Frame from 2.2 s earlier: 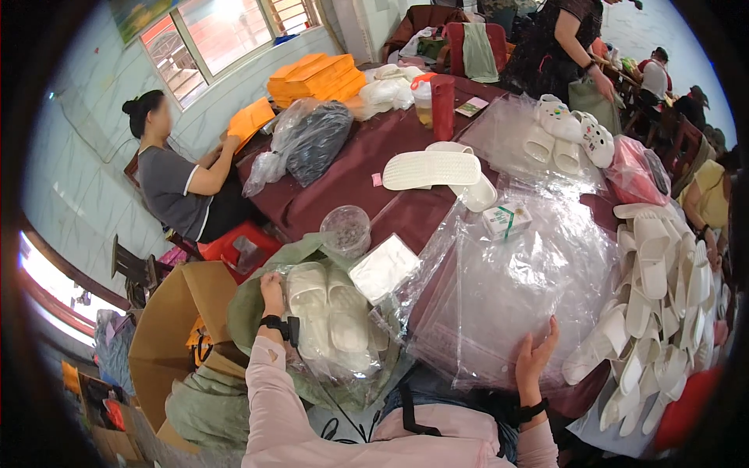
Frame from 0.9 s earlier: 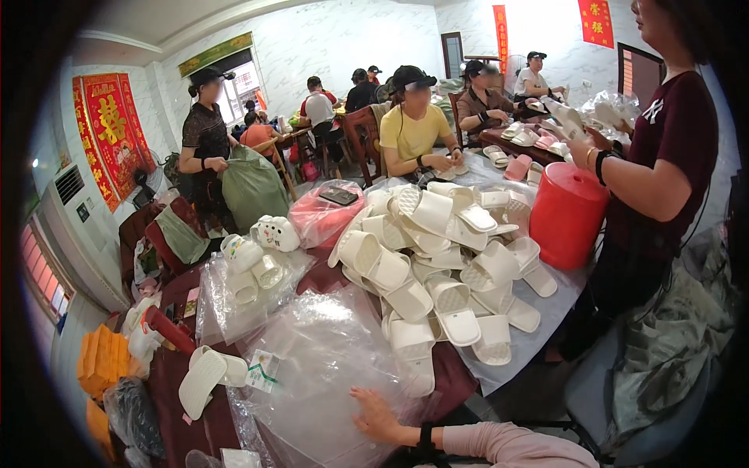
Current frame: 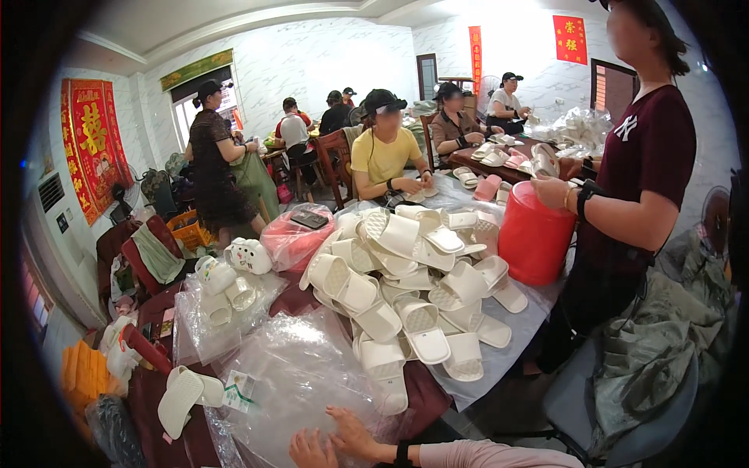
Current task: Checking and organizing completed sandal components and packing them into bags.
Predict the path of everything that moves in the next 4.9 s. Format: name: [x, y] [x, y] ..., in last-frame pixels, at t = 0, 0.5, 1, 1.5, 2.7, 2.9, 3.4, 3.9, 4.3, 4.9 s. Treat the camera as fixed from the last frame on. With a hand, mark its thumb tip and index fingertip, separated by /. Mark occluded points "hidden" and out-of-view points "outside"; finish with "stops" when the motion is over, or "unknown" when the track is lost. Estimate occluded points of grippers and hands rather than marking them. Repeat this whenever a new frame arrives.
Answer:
pair of white slide sandals: [343, 284] [343, 284] [343, 284] [343, 284] [343, 284] [343, 284] [342, 283] [355, 240] [299, 364] [331, 399]
right hand: [331, 433]/[328, 411] [335, 434]/[328, 414] [333, 438]/[325, 419] [395, 375]/[396, 347] [397, 345]/[400, 319] [372, 300]/[384, 281] [363, 295]/[361, 294] [396, 264]/[384, 263] [365, 365]/[353, 361] [384, 392]/[378, 391]

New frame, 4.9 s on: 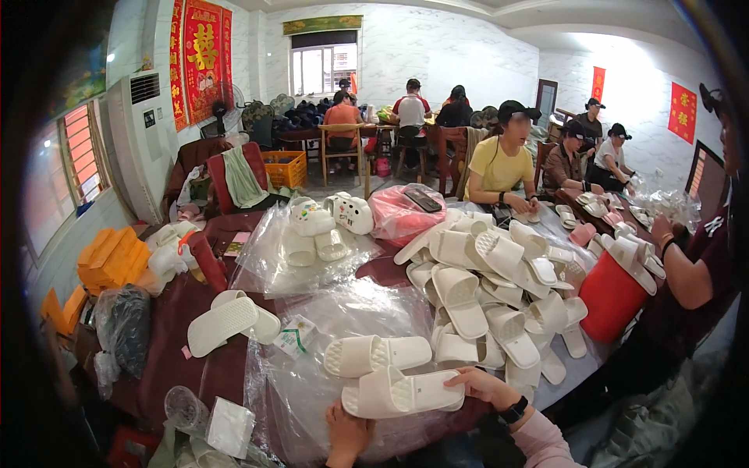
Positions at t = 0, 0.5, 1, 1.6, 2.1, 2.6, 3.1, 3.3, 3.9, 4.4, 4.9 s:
pair of white slide sandals: [392, 376] [383, 373] [379, 372] [375, 372] [386, 410] [402, 442] [404, 447] [404, 448] [409, 453] [402, 451] [415, 413]
clear plastic bag: [345, 357] [345, 357] [345, 357] [345, 357] [345, 357] [345, 357] [345, 357] [370, 355] [369, 359] [357, 363] [353, 366]
left hand: [374, 419]/[366, 401] [375, 416]/[367, 401] [373, 416]/[366, 401] [373, 414]/[366, 396] [367, 422]/[358, 400] [358, 425]/[356, 405] [349, 412]/[342, 382] [345, 407]/[343, 382] [356, 414]/[354, 388] [345, 402]/[350, 379] [366, 403]/[366, 377]
right hand: [444, 386]/[435, 383] [403, 396]/[395, 386] [385, 389]/[373, 378] [377, 386]/[364, 378] [407, 426]/[387, 408] [438, 465]/[414, 450] outside/[410, 463] outside/[411, 465] outside/[411, 458] outside/[409, 452] [421, 444]/[420, 431]

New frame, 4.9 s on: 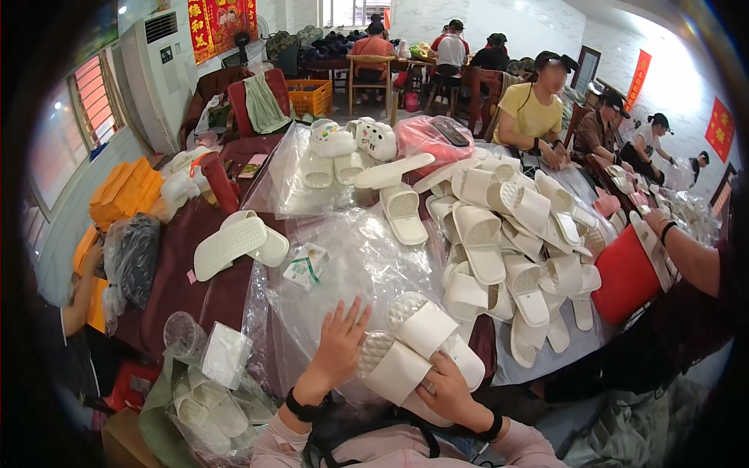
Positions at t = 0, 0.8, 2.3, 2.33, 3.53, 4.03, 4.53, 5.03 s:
pair of white slide sandals: [415, 355] [385, 312] [385, 317] [385, 316] [383, 301] [384, 293] [375, 295] [374, 297]
clear plastic bag: [357, 292] [347, 312] [351, 320] [350, 320] [380, 295] [385, 291] [385, 295] [382, 298]
left hand: [366, 337]/[371, 308] [389, 359]/[391, 330] [292, 296]/[285, 295] [293, 293]/[285, 292] [337, 339]/[323, 322] [335, 344]/[339, 335] [349, 353]/[348, 348] [357, 351]/[360, 356]
right hand: [416, 389]/[418, 375] [375, 339]/[377, 319] [384, 313]/[383, 327] [388, 311]/[385, 325] [363, 359]/[360, 322] [362, 337]/[362, 313] [383, 362]/[381, 327] [378, 367]/[371, 334]

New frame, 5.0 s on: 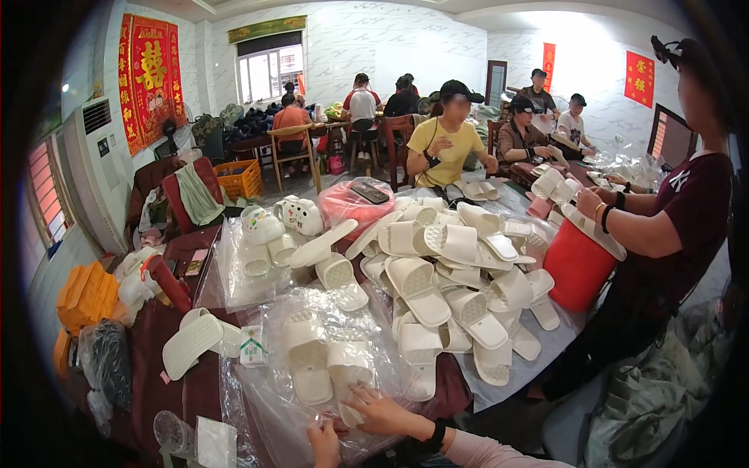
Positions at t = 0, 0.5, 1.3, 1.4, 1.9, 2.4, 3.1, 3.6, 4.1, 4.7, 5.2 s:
pair of white slide sandals: [331, 366] [329, 360] [332, 353] [331, 350] [331, 350] [340, 358] [342, 365] [340, 379] stops
clear plastic bag: [328, 369] [326, 363] [326, 363] [324, 361] [324, 361] [336, 364] [336, 363] [337, 369] [335, 370] [338, 373] [343, 371]
left hand: [335, 417]/[340, 421] [337, 420]/[339, 419] [344, 428]/[346, 426] [342, 428]/[345, 425] [345, 424]/[346, 419] [353, 435]/[352, 425] [318, 414]/[353, 408] [363, 437]/[358, 413] [345, 433]/[349, 426] [360, 425]/[372, 423] [376, 424]/[387, 423]
right hand: [360, 426]/[343, 399] [361, 412]/[345, 392] [336, 423]/[323, 407] [334, 418]/[324, 397] [348, 439]/[335, 404] [367, 402]/[348, 378] [360, 405]/[347, 379] [339, 433]/[332, 409] [358, 457]/[354, 441] [375, 434]/[391, 429] [369, 457]/[390, 440]

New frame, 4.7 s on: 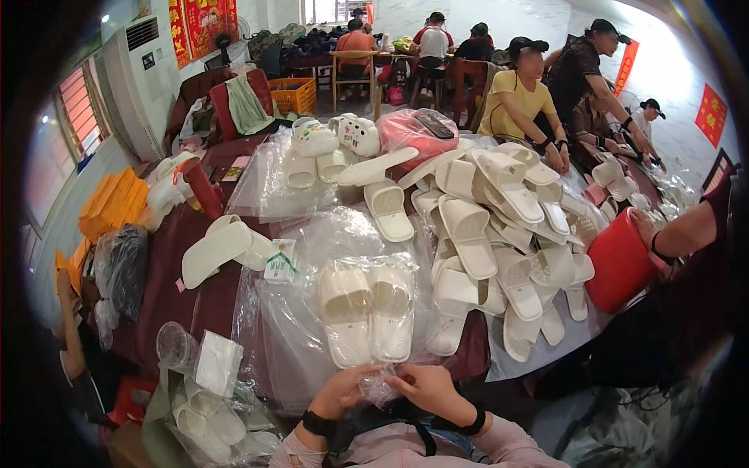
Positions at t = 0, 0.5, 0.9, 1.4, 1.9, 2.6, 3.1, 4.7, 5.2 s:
pair of white slide sandals: [367, 314] [372, 312] [371, 316] [372, 318] [367, 318] [337, 350] [251, 379] [206, 427] [182, 422]
clear plastic bag: [366, 307] [371, 305] [370, 308] [371, 311] [366, 313] [334, 348] [248, 378] [207, 429] [183, 424]
left hand: [375, 368]/[387, 367] [390, 370]/[400, 371] [387, 363]/[403, 371] [386, 370]/[398, 390] [383, 375]/[390, 379] [376, 394]/[381, 393] [330, 397]/[325, 384] [236, 419]/[245, 416] [195, 415]/[209, 413]
right hand: [388, 381]/[404, 379] [374, 405]/[398, 390] [386, 391]/[395, 381] [381, 385]/[381, 392] [380, 423]/[388, 409] [354, 387]/[351, 365] [359, 372]/[355, 345] stops

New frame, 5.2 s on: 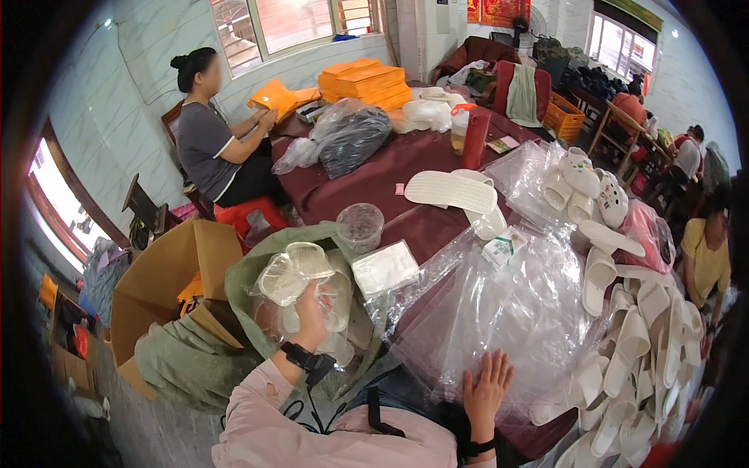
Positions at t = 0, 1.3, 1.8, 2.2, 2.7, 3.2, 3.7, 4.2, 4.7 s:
pair of white slide sandals: [295, 274] [318, 294] stops
clear plastic bag: [295, 276] [319, 294] stops
pair of white slide sandals: [655, 314] [655, 314] [655, 314] [655, 314] [655, 314] [655, 314] [689, 328] [667, 303] [549, 335]
left hand: [314, 281]/[326, 290] [365, 297]/[368, 300] [494, 389]/[506, 375] [490, 378]/[497, 357] [481, 384]/[494, 365] stops
right hand: [470, 374]/[491, 356] [470, 375]/[490, 357] [459, 379]/[480, 358] [460, 380]/[481, 357] [599, 385]/[618, 374] [650, 356]/[669, 348] [664, 369]/[676, 357] [640, 383]/[654, 371] [554, 416]/[557, 386]

